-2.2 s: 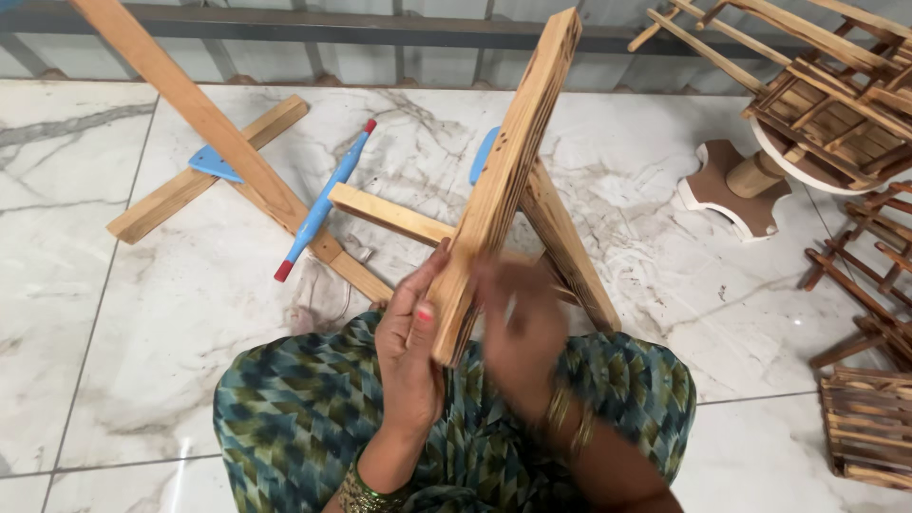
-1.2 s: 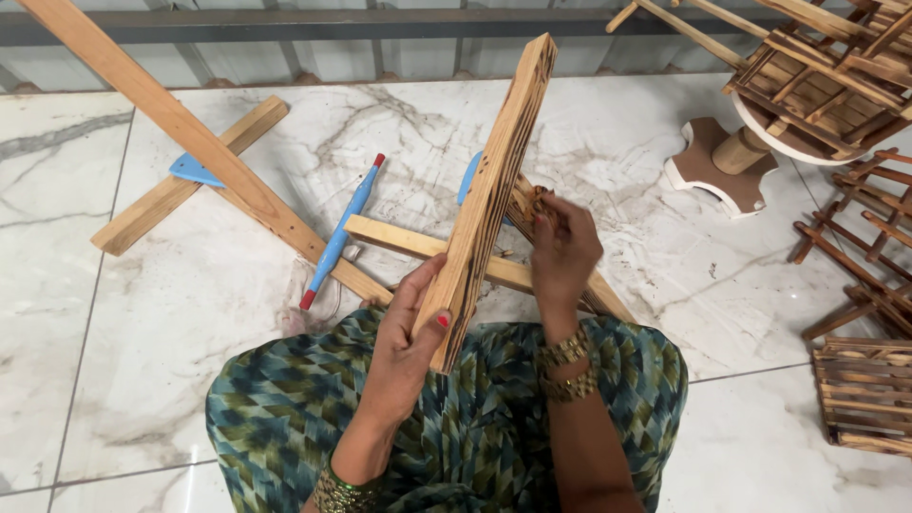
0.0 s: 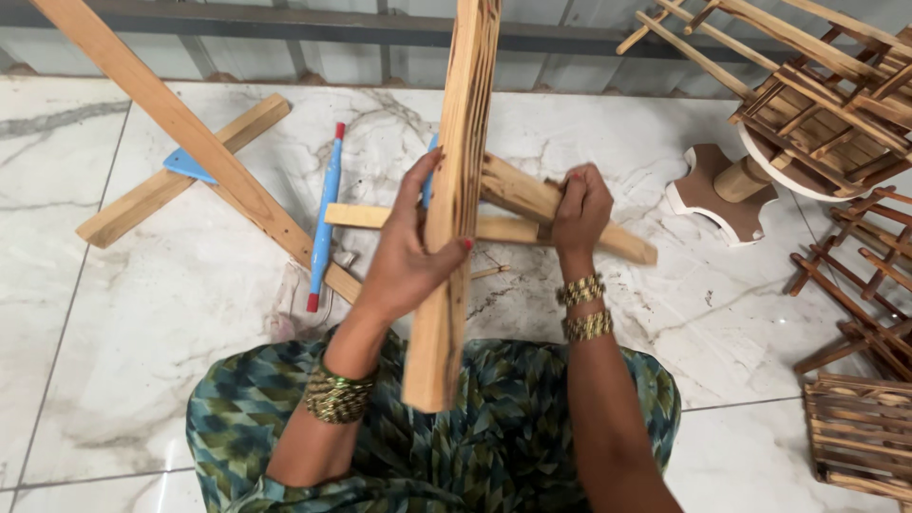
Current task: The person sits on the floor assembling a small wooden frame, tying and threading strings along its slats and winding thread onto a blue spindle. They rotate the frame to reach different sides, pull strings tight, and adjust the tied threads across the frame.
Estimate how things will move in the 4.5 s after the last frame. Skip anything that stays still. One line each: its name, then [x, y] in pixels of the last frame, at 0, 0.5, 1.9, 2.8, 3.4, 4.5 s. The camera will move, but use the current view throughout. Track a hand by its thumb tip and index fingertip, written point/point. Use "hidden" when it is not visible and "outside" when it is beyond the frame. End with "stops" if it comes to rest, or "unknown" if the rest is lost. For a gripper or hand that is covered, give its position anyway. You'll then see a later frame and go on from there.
wooden frame with blue handle: [499, 185] [543, 206] [408, 225] [428, 212] [414, 211] [425, 207]
small orange-brown rag: [556, 185] [582, 215] [417, 227] [506, 241] [437, 181] [446, 229]
left hand: [467, 246]/[433, 153] [504, 279]/[512, 183] [393, 219]/[362, 183] [399, 184]/[370, 165] [398, 191]/[366, 171] [396, 180]/[369, 171]
right hand: [580, 173]/[566, 188] [608, 215]/[592, 221] [434, 241]/[433, 226] [510, 240]/[510, 221] [417, 174]/[407, 166] [461, 244]/[449, 237]

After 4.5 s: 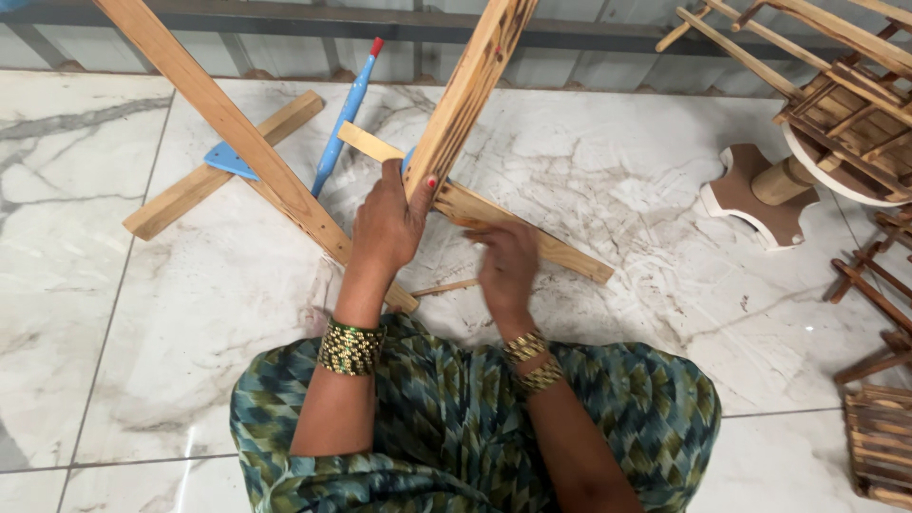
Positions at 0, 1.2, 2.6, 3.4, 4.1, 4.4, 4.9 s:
wooden frame with blue handle: [459, 205] [446, 205] [467, 219] [473, 215] [463, 229] stops
small orange-brown rag: [479, 228] [434, 168] [454, 101] [505, 21] [508, 17] outside [500, 221]
left hand: [432, 178]/[405, 169] [427, 192]/[408, 186] [435, 198]/[410, 192] [435, 182]/[412, 186] [429, 206]/[406, 206] [428, 208]/[406, 209] [420, 198]/[400, 204]
right hand: [494, 242]/[482, 236] [466, 178]/[449, 163] [491, 110]/[470, 96] [529, 28]/[517, 23] [539, 44]/[522, 25] [557, 13]/[545, 2] [509, 231]/[504, 222]

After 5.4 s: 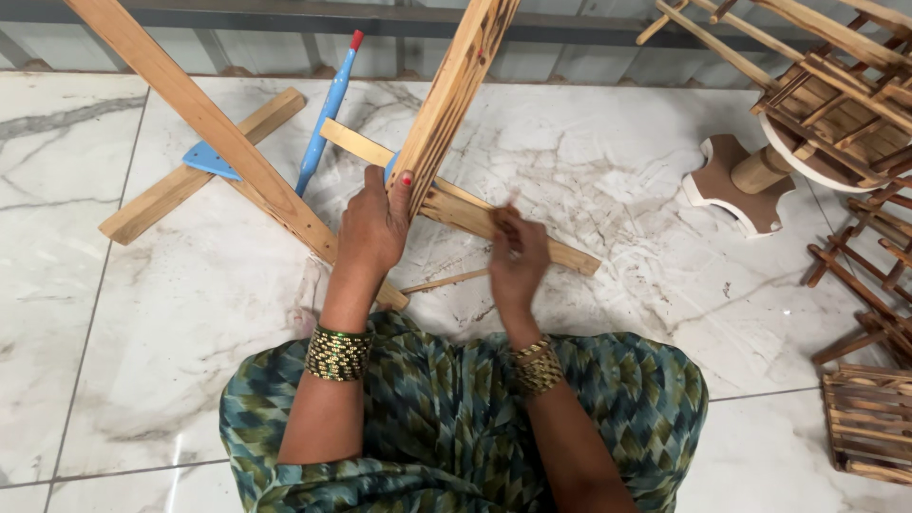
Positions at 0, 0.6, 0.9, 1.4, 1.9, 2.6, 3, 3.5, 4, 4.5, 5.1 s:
wooden frame with blue handle: [453, 211] [456, 206] [437, 207] [458, 230] [482, 241] [467, 248] [468, 246] [506, 267] [470, 262] [490, 267] [486, 265]
small orange-brown rag: [506, 219] [544, 236] [442, 184] [503, 218] hidden hidden hidden hidden hidden [547, 267] [511, 263]
left hand: [407, 173]/[388, 179] [407, 168]/[390, 180] [405, 174]/[388, 186] [432, 221]/[385, 211] [459, 253]/[418, 199] [426, 261]/[404, 200] [435, 196]/[445, 178] [443, 224]/[447, 207] [448, 235]/[447, 215] stops
right hand: [497, 232]/[500, 217] [549, 240]/[545, 226] [459, 198]/[447, 187] [519, 221]/[512, 221] [492, 239]/[497, 227] [454, 266]/[486, 246] [460, 263]/[486, 243] [433, 229]/[431, 216] [481, 246]/[477, 239] [540, 267]/[548, 252] [511, 262]/[503, 249]

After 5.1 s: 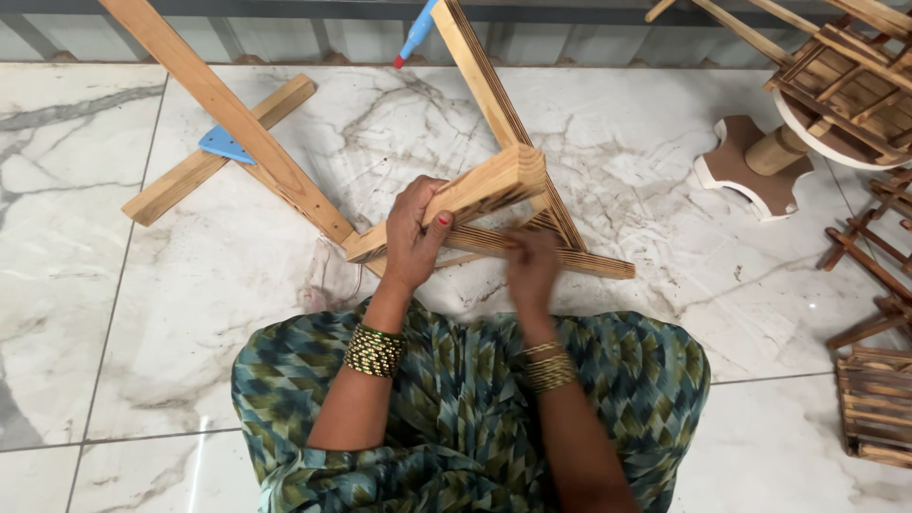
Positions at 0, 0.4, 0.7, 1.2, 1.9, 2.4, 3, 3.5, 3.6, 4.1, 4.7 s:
wooden frame with blue handle: [487, 242] [485, 239] [485, 244] [493, 240] [479, 240] [492, 246] [504, 248] [501, 246] [501, 248] [520, 257] [511, 278]
small orange-brown rag: [516, 245] [527, 252] [530, 155] [523, 155] [512, 156] [548, 198] [567, 220] [561, 222] [559, 222] [564, 211] [527, 221]
left hand: [452, 208]/[452, 192] [455, 200]/[451, 185] [458, 206]/[454, 189] [414, 189]/[448, 178] [416, 199]/[449, 189] [438, 216]/[446, 199] [464, 228]/[445, 208] [465, 225]/[445, 205] [462, 228]/[444, 206] [454, 251]/[440, 224] [421, 317]/[437, 281]
right hand: [516, 243]/[508, 231] [528, 245]/[524, 235] [547, 185]/[537, 156] [429, 245]/[426, 234] [534, 161]/[520, 135] [550, 162]/[541, 152] [564, 225]/[570, 218] [546, 209]/[549, 200] [569, 231]/[566, 225] [571, 218]/[572, 213] [559, 172]/[527, 202]

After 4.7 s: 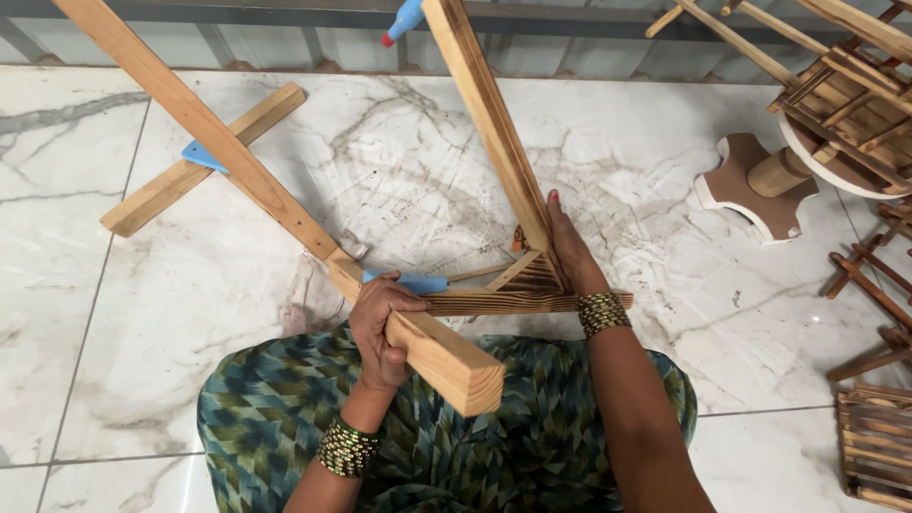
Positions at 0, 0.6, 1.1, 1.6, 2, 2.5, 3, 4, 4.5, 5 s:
wooden frame with blue handle: [499, 302] [502, 243] [478, 260] [474, 274] [460, 280] [441, 288] [418, 282] [412, 285] [456, 273] [431, 277]
small orange-brown rag: [520, 238] [551, 208] [521, 229] [526, 240] [530, 250] [242, 253] [335, 126] [372, 66] [491, 199] hidden
left hand: [395, 353]/[418, 307] [260, 245]/[328, 221] [331, 228]/[303, 204] [317, 190]/[265, 133] [272, 233]/[261, 226] [279, 268]/[266, 263] [276, 293]/[268, 288] [275, 280]/[261, 281] [341, 168]/[296, 162] [368, 152]/[324, 159]
right hand: [553, 190]/[520, 218] [584, 190]/[555, 211] [517, 220]/[521, 231] [529, 244]/[523, 256] [544, 238]/[528, 247] [271, 247]/[251, 242] [346, 113]/[324, 125] [410, 66]/[392, 37] [493, 212]/[493, 187] [464, 186]/[467, 158]

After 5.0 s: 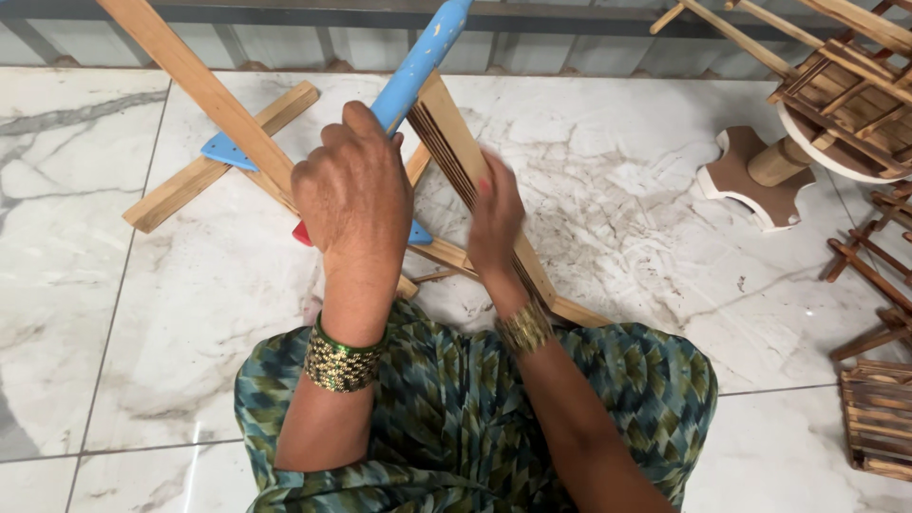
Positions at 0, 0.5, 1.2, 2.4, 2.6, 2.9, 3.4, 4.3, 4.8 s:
small orange-brown rag: hidden hidden [429, 101] [507, 230] [516, 244] [477, 168] [516, 203] [552, 274] [484, 168]
left hand: [398, 140]/[359, 146] [400, 138]/[366, 145] [398, 153]/[361, 157] [402, 137]/[370, 151] [403, 145]/[363, 153] [396, 153]/[357, 162] [394, 169]/[350, 175] [398, 159]/[354, 168] [393, 156]/[352, 160]
right hand: [485, 174]/[486, 148] [495, 233]/[515, 189] [445, 99]/[418, 68] [485, 252]/[479, 238] [500, 256]/[502, 255] [461, 154]/[465, 152] [513, 193]/[513, 191] [546, 269]/[551, 271] [478, 184]/[481, 169]

